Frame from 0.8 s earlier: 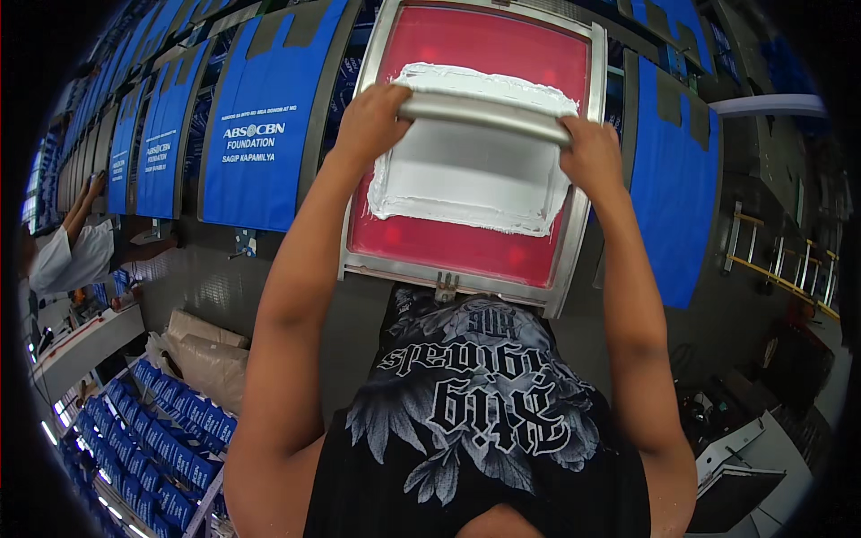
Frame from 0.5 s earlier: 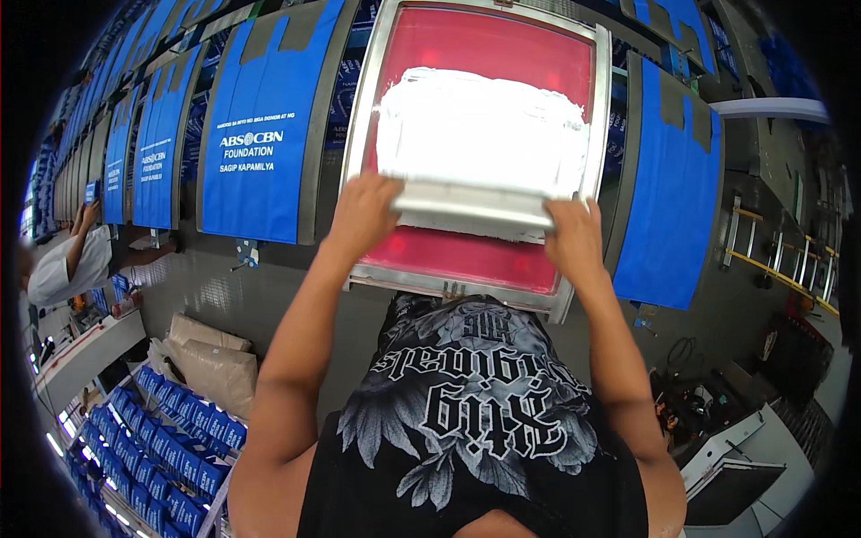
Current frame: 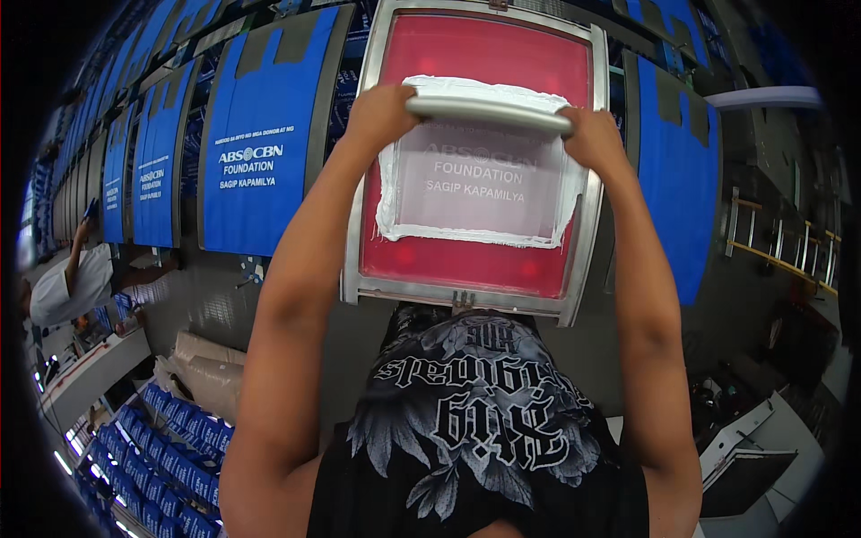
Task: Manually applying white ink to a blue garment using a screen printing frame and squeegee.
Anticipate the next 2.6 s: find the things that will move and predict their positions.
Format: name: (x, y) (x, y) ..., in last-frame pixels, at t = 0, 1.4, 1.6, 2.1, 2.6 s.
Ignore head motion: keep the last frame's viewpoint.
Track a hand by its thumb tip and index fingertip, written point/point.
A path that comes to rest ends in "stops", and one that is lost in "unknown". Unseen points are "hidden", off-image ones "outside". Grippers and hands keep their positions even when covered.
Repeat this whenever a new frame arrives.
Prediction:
metal-handled squeegee: (487, 114) (474, 244) (488, 121) (476, 71) (464, 99)
left hand: (422, 119)/(413, 100) (397, 240)/(405, 225) (420, 123)/(417, 104) (444, 310)/(426, 319) (475, 322)/(468, 340)
right hand: (575, 138)/(559, 117) (556, 264)/(545, 238) (568, 147)/(556, 124) (567, 99)/(555, 81) (549, 123)/(523, 98)

